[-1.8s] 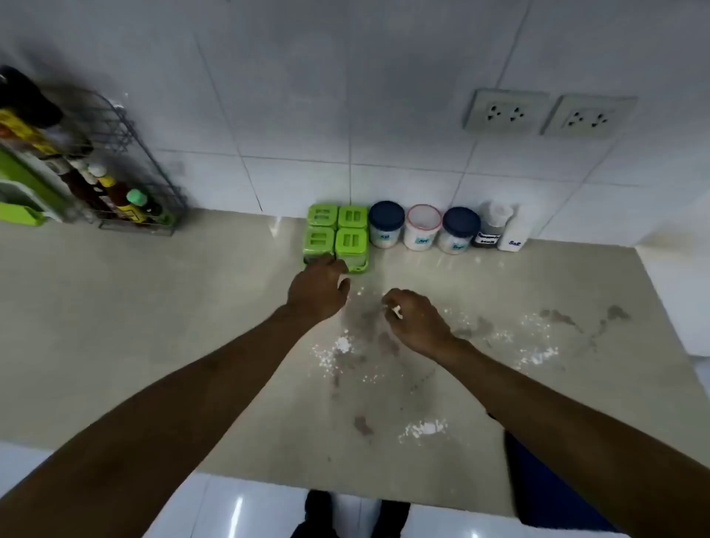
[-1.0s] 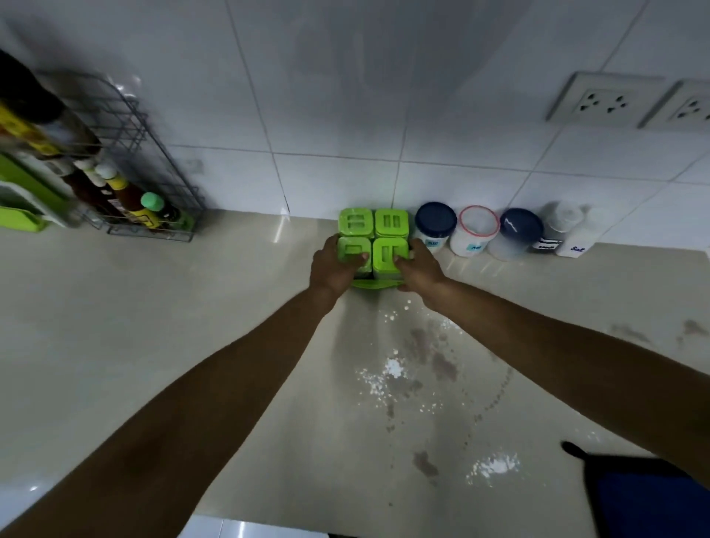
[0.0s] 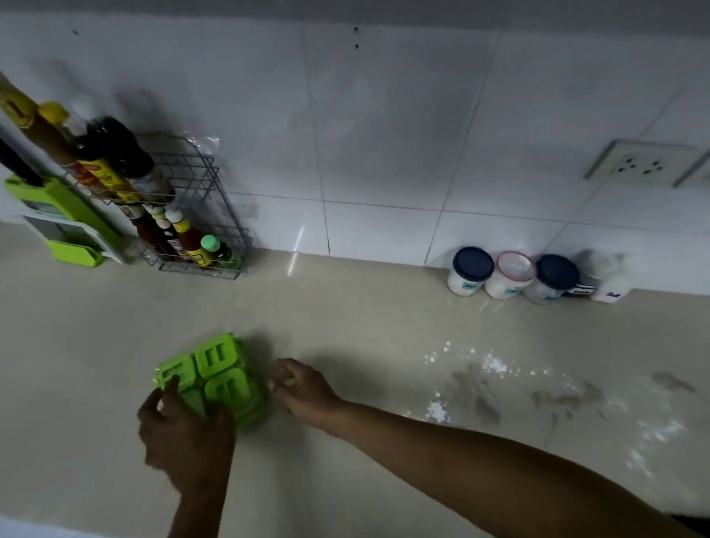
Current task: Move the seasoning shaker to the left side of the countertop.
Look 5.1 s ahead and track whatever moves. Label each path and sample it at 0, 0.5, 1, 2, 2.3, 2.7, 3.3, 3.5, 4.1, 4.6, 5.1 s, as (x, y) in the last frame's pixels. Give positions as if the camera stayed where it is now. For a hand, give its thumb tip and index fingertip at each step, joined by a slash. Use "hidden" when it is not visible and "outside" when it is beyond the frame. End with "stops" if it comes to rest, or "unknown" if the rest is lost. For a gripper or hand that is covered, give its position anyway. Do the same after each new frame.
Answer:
green four-compartment seasoning box: (211, 380) (184, 396) stops
jar with dark blue lid: (470, 271) (473, 269) (474, 277) (273, 350) (251, 358) (232, 365) stops
jar with red-rimmed clear lid: (510, 275) (499, 276) (501, 277) (297, 343) (277, 348) (283, 343) stops
jar with dark blue lid: (551, 278) (551, 278) (551, 278) (551, 278) (551, 278) (551, 278) (551, 278) (553, 274) (554, 288) (330, 390) (245, 419)
white-capped shaker with black label: (589, 275) (589, 275) (589, 275) (589, 275) (589, 275) (589, 275) (589, 275) (576, 284) (577, 294) (377, 368) (272, 394)
left hand: (222, 404)/(181, 388) (479, 293)/(479, 255) (485, 292)/(479, 254) (280, 376)/(244, 341) (249, 383)/(221, 347) (297, 366)/(267, 336) (562, 318)/(554, 290) (577, 313)/(584, 268) (589, 317)/(549, 273) (374, 422)/(317, 381) (259, 447)/(218, 423)
right hand: (270, 384)/(276, 366) (506, 293)/(508, 263) (500, 293)/(495, 258) (286, 374)/(281, 324) (262, 379)/(262, 327) (302, 365)/(303, 318) (568, 320)/(566, 291) (602, 288)/(609, 245) (597, 305)/(592, 278) (390, 382)/(379, 354) (261, 413)/(249, 383)

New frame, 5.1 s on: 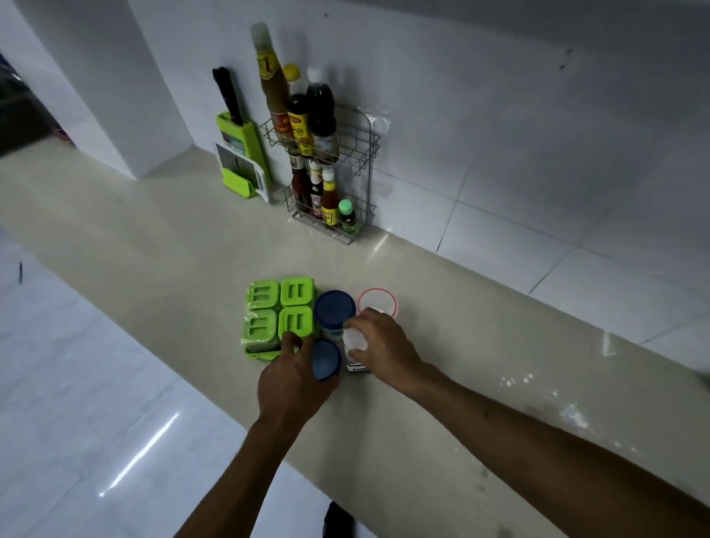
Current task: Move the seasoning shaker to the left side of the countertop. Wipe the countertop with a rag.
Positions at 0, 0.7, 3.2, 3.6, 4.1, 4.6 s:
jar with dark blue lid: (324, 359) (302, 356) (302, 356) (302, 356) hidden hidden
left hand: (340, 382)/(314, 349) (502, 457)/(498, 406) (545, 513)/(544, 475) outside/(565, 507) outside/(563, 514) outside/(558, 513)
right hand: (352, 356)/(348, 328) (579, 417)/(584, 387) outside/(630, 527) outside outside outside

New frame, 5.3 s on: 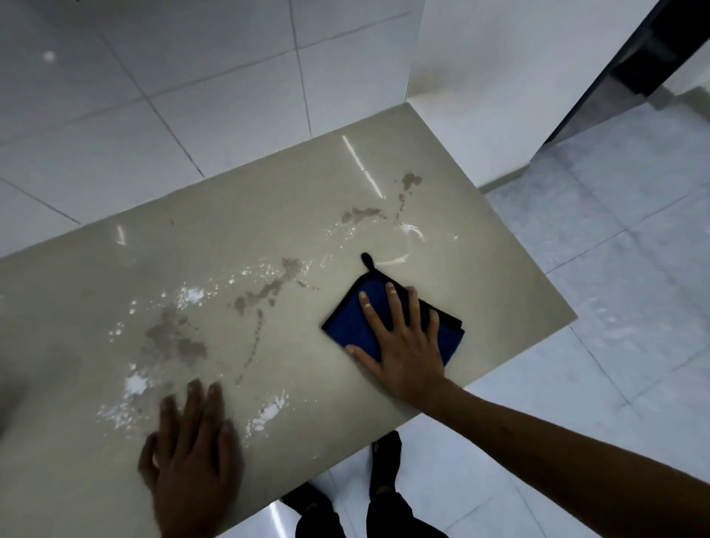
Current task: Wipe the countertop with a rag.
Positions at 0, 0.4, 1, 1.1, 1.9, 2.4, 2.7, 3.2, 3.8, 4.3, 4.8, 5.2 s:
blue rag with black trim: (393, 324) (439, 291) (329, 262) (357, 235) (447, 245) (460, 318) (527, 274) (452, 257) (403, 254) (313, 226) (351, 196) (247, 289)
left hand: (219, 429)/(206, 389) (276, 353)/(267, 320) (276, 353)/(262, 320) (276, 352)/(263, 319) (279, 352)/(268, 317) (280, 352)/(270, 319) (280, 347)/(270, 316) (281, 352)/(267, 318) (280, 349)/(264, 316) (278, 350)/(261, 315) (275, 348)/(250, 316) (264, 359)/(243, 327)
right hand: (351, 345)/(369, 295) (403, 293)/(431, 256) (297, 280)/(302, 241) (323, 245)/(333, 209) (412, 253)/(424, 217) (416, 323)/(442, 285) (491, 268)/(513, 239) (415, 264)/(430, 230) (378, 280)/(380, 240) (281, 249)/(287, 214) (308, 194)/(338, 166) (235, 312)/(232, 274)

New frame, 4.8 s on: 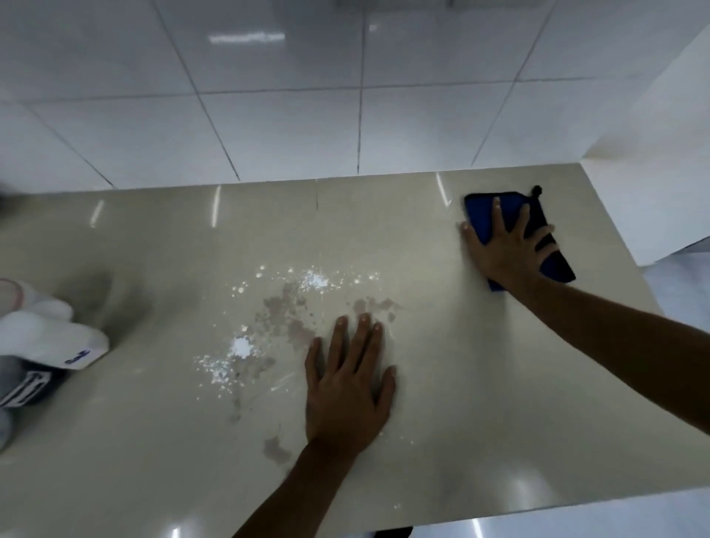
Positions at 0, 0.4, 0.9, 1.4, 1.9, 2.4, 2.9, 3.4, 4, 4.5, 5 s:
blue rag with black trim: (515, 240) (396, 297) (366, 230) (359, 267) (344, 327) (249, 356) (211, 319) (226, 378) (224, 438) (173, 482) (400, 349)
left hand: (388, 367)/(373, 324) (374, 373)/(362, 332) (334, 380)/(320, 339) (277, 370)/(244, 337) (218, 387)/(184, 352) (164, 412)/(148, 380) (131, 417)/(117, 384) (137, 417)/(128, 391) (85, 464)/(94, 428) (79, 467)/(91, 428) (246, 424)/(241, 385)
right hand: (466, 223)/(498, 205) (359, 314)/(365, 275) (322, 225)/(349, 198) (316, 270)/(330, 235) (308, 348)/(315, 304) (214, 391)/(212, 342) (164, 348)/(171, 304) (186, 420)/(177, 369) (192, 491)/(175, 437) outside/(89, 503) (360, 365)/(366, 323)

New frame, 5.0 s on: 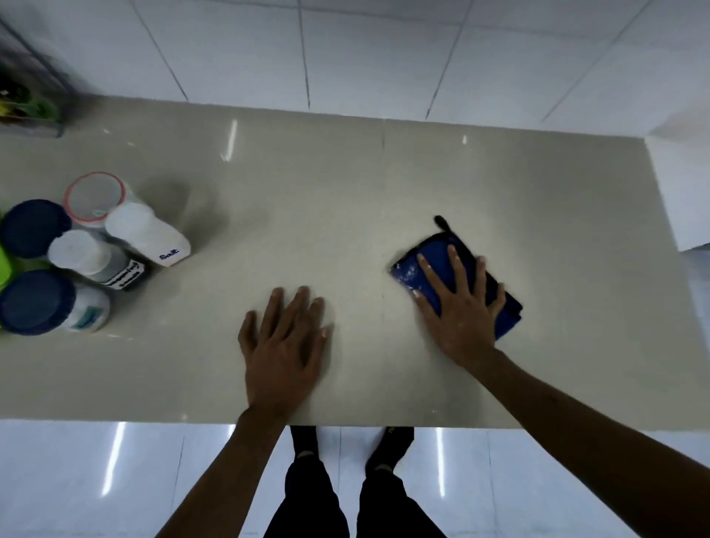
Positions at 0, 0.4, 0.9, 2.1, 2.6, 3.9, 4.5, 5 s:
blue rag with black trim: (456, 286) (455, 352) (503, 314) (687, 325) (636, 380) (413, 241) (340, 313) (283, 311)
left hand: (317, 330)/(313, 298) (320, 329)/(314, 296) (413, 304)/(409, 271) (477, 322)/(478, 288) (478, 323)/(477, 289) (309, 299)/(308, 272) (285, 292)/(298, 274) (231, 304)/(230, 301)
right hand: (417, 296)/(426, 261) (420, 380)/(417, 337) (461, 319)/(475, 283) (650, 295)/(676, 280) (592, 387)/(606, 351) (370, 239)/(397, 208) (299, 332)/(311, 282) (240, 343)/(262, 291)

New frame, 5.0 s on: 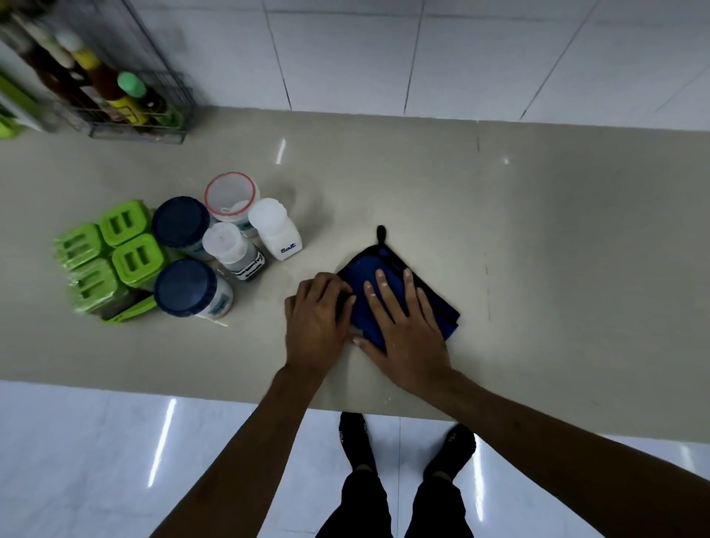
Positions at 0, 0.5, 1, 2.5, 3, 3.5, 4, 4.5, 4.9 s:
blue rag with black trim: (396, 304) (399, 307) (376, 303) (500, 276) (342, 327) (345, 362) (381, 312) (519, 274) (444, 320)
left hand: (347, 295)/(344, 293) (347, 286)/(354, 270) (384, 295)/(385, 260) (312, 318)/(312, 292) (253, 341)/(256, 312) (252, 335)/(257, 306) (282, 336)/(270, 297) (288, 339)/(271, 297) (353, 326)/(340, 282)
right hand: (356, 333)/(373, 285) (394, 294)/(373, 299) (373, 319)/(392, 284) (437, 252)/(462, 219) (295, 342)/(304, 286) (307, 388)/(296, 337) (327, 313)/(346, 267) (472, 256)/(503, 230) (400, 325)/(422, 277)

